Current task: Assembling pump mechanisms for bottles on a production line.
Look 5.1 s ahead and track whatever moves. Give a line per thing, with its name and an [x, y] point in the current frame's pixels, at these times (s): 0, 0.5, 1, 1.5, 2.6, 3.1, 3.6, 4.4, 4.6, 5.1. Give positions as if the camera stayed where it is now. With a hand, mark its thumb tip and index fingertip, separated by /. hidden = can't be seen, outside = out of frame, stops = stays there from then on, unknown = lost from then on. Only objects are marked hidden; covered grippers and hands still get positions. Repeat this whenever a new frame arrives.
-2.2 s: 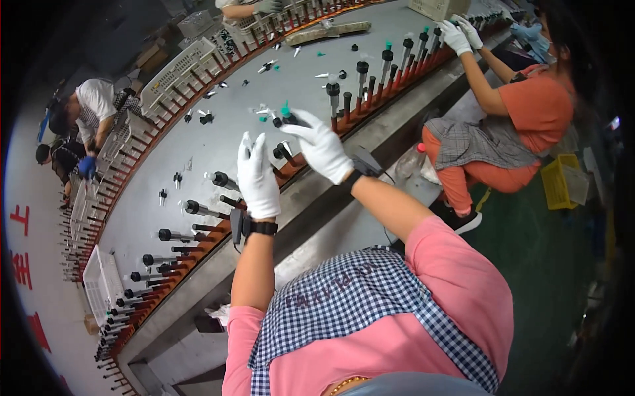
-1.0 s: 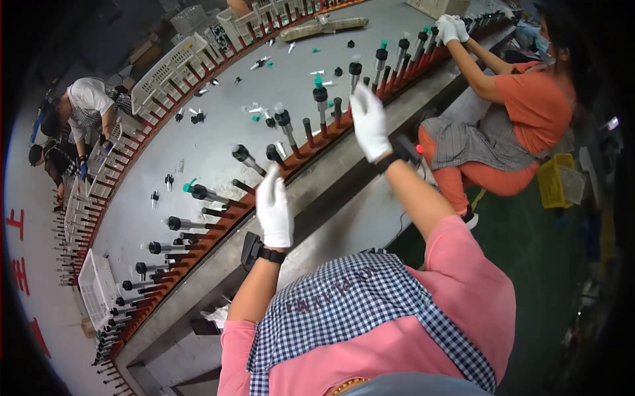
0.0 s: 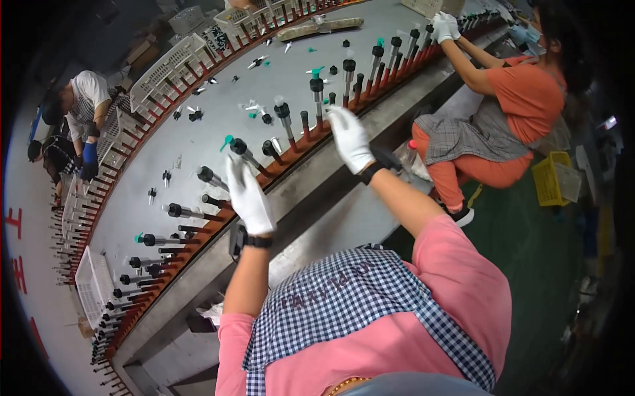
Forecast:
black pump with green head: [316, 87] [279, 101] [237, 137] [202, 177] [202, 177] [202, 177] hidden hidden hidden hidden
black pump with clear head: [349, 67] [315, 68] [282, 111] [240, 145] [240, 145] [240, 145] hidden hidden hidden hidden
black pump with green head: [377, 53] [377, 53] [377, 53] [281, 103] [194, 191] [194, 191] [194, 191] [194, 191] hidden hidden
black pump with clear head: hidden [377, 48] [377, 48] [313, 78] [226, 161] [226, 161] [226, 161] [226, 161] hidden hidden
black pump with clear head: hidden hidden [379, 46] [379, 46] [264, 121] [233, 142] [146, 241] [146, 241] [146, 241] hidden
black pump with clear head: hidden hidden hidden [380, 48] [380, 48] [264, 120] [167, 214] stops
black pump with clear head: hidden hidden hidden hidden hidden hidden [344, 77] [344, 77] [344, 77] [235, 163]
black pump with clear head: hidden hidden hidden hidden hidden hidden [368, 58] [368, 58] [302, 95] [269, 124]
left hand: [251, 165]/[234, 153] [283, 93]/[265, 79] [246, 123]/[226, 113] [279, 120]/[265, 107] [270, 123]/[253, 111] [228, 131]/[238, 137] [276, 150]/[261, 133] [246, 189]/[233, 178] [264, 156]/[253, 142] [240, 150]/[240, 147]
right hand: [330, 113]/[333, 102] [297, 60]/[295, 56] [272, 105]/[277, 87] [288, 75]/[287, 75] [322, 98]/[315, 86] [257, 110]/[255, 109] [292, 88]/[300, 73] [306, 127]/[310, 114] [290, 93]/[293, 87] [265, 126]/[268, 112]

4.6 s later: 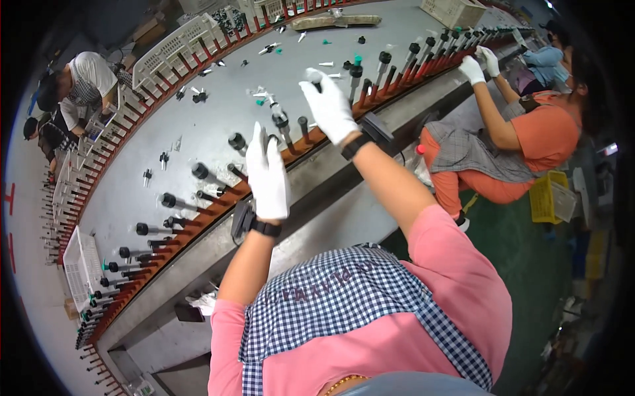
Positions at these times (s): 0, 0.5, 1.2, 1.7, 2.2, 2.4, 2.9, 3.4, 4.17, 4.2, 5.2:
black pump with clear head: [281, 121] [242, 149] [182, 210] [182, 210] hidden hidden hidden hidden hidden hidden hidden
black pump with clear head: [316, 87] [281, 113] [213, 172] [213, 172] [213, 172] hidden hidden hidden hidden hidden hidden
black pump with green head: [355, 72] [355, 72] [252, 119] [173, 209] [173, 209] [173, 209] [173, 209] hidden hidden hidden hidden
black pump with clear head: [384, 59] [384, 59] [279, 103] [206, 178] [206, 178] [206, 178] [206, 178] hidden hidden hidden hidden
black pump with clear head: hidden hidden [344, 80] [344, 80] [258, 116] [244, 139] [208, 168] [208, 168] hidden hidden hidden
black pump with clear head: hidden hidden [375, 62] [375, 62] [295, 98] [282, 109] [247, 135] [247, 135] hidden hidden hidden
black pump with dark head: hidden hidden hidden [335, 85] [335, 85] [335, 85] [287, 104] [238, 153] [179, 197] [179, 197] hidden
black pump with green head: hidden hidden hidden [366, 69] [366, 69] [366, 69] [330, 71] [283, 118] [210, 167] stops
black pump with dark head: hidden hidden hidden hidden hidden hidden hidden hidden [338, 83] [338, 83] [251, 126]
left hand: [272, 145]/[262, 130] [247, 137]/[248, 133] [255, 103]/[267, 112] [241, 177]/[229, 166] [267, 106]/[271, 111] [254, 123]/[258, 127] [291, 113]/[276, 100] [249, 129]/[259, 146] [260, 156]/[253, 142] [261, 143]/[255, 131] [259, 117]/[261, 115]
right hand: [303, 84]/[306, 79] [275, 114]/[278, 101] [274, 87]/[271, 98] [317, 122]/[323, 107] [282, 93]/[281, 89] [278, 102]/[279, 93] [305, 73]/[308, 67] [261, 112]/[264, 130] [297, 99]/[298, 92] [289, 98]/[288, 95] [274, 99]/[269, 102]

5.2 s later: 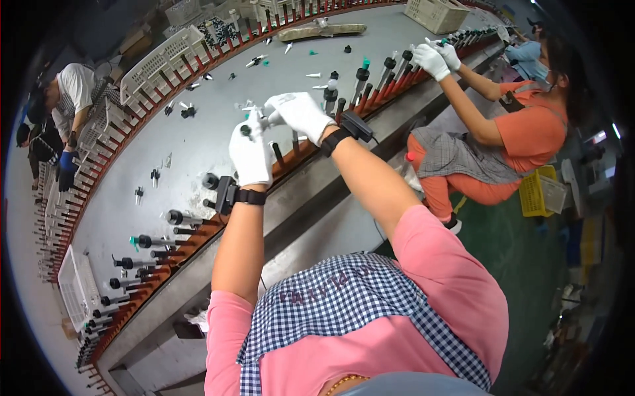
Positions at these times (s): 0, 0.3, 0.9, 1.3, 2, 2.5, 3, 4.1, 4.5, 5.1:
black pump with dark head: [246, 131] [227, 153] [181, 202] [181, 202] hidden hidden hidden hidden hidden hidden
black pump with green head: [362, 75] [362, 75] [296, 92] [274, 124] [214, 169] [214, 169] [214, 169] hidden hidden hidden
black pump with green head: hidden hidden hidden hidden [371, 71] [371, 71] [292, 101] [207, 172] stops
left hand: [254, 123]/[256, 120] [232, 138]/[235, 139] [263, 126]/[266, 125] [232, 156]/[230, 150] [264, 106]/[272, 114] [240, 176]/[227, 166] [256, 118]/[264, 122] [260, 137]/[262, 122] [279, 186]/[278, 167] [257, 144]/[259, 129]
right hand: [269, 104]/[264, 108] [259, 118]/[257, 113] [281, 96]/[277, 98] [269, 131]/[271, 122] [279, 104]/[273, 101] [297, 133]/[301, 113] [273, 112]/[264, 111] [269, 119]/[258, 112] [327, 109]/[326, 95] [283, 122]/[272, 111]

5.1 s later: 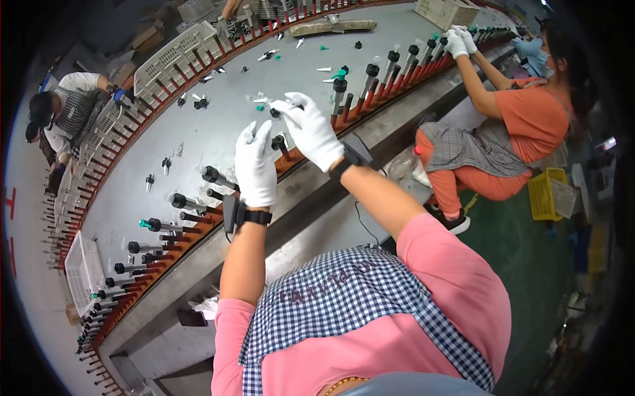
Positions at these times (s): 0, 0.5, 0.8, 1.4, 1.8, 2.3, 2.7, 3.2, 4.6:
black pump with green head: [339, 86] [293, 103] [260, 115] [212, 166] [212, 166] [212, 166] hidden hidden hidden
black pump with green head: hidden hidden [401, 51] [401, 51] [401, 51] [401, 51] [265, 122] [223, 156] hidden
black pump with green head: hidden hidden hidden hidden hidden hidden hidden [378, 60] [276, 106]
left hand: [263, 140]/[265, 125] [296, 135]/[297, 116] [280, 121]/[282, 107] [297, 132]/[299, 113] [274, 124]/[281, 112] [294, 144]/[299, 125] [282, 126]/[289, 112] [300, 139]/[303, 114] [289, 115]/[297, 101]
right hand: [289, 118]/[278, 107] [322, 87]/[314, 76] [292, 103]/[279, 93] [316, 87]/[309, 76] [286, 107]/[276, 101] [335, 88]/[328, 77] [294, 106]/[282, 95] [334, 79]/[328, 68] [303, 92]/[293, 83]

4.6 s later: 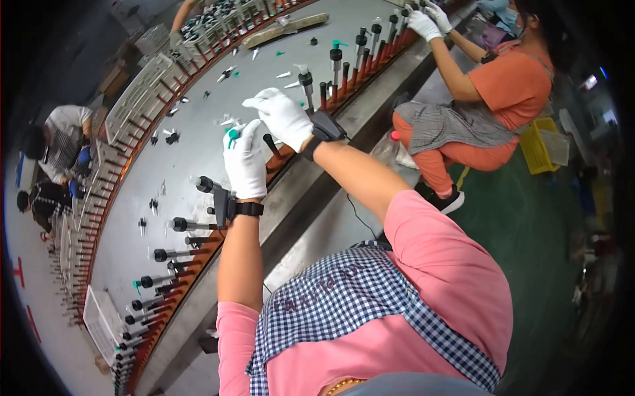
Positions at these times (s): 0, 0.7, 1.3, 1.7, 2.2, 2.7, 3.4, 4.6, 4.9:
black pump with green head: [234, 137] [197, 203] [197, 203] [197, 203] [197, 203] hidden hidden hidden hidden
black pump with green head: [335, 55] [291, 78] [259, 124] [259, 124] [259, 124] [259, 124] hidden hidden hidden
black pump with green head: hidden hidden hidden hidden hidden hidden [345, 47] [269, 105] [242, 123]
left hand: [250, 140]/[254, 126] [269, 130]/[270, 109] [253, 189]/[255, 171] [272, 122]/[276, 101] [244, 170]/[241, 152] [272, 117]/[276, 95] [282, 146]/[282, 122] [276, 110]/[259, 95] [250, 108]/[256, 114]
right hand: [258, 114]/[246, 108] [280, 90]/[270, 83] [311, 119]/[302, 108] [276, 92]/[266, 84] [305, 117]/[296, 103] [279, 87]/[268, 79] [308, 77]/[302, 65] [287, 64]/[281, 62] [273, 81]/[264, 75]

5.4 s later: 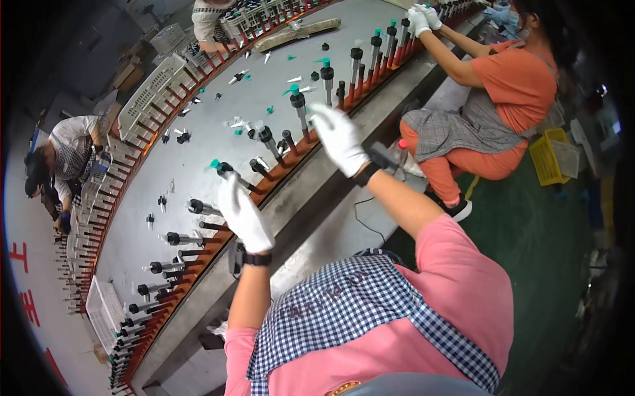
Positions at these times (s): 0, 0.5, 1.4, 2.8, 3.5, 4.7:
black pump with green head: [298, 101] [260, 121] [196, 210] hidden hidden hidden
black pump with green head: [326, 74] [290, 86] [225, 170] hidden hidden hidden
left hand: [239, 186]/[231, 173] [262, 106]/[269, 109] [271, 119]/[263, 112] [240, 147]/[242, 141] [233, 130]/[246, 137] [217, 153]/[234, 164]
right hand: [308, 118]/[308, 104] [279, 84]/[270, 79] [278, 99]/[274, 88] [267, 117]/[265, 109] [255, 105]/[251, 103] [240, 131]/[233, 126]

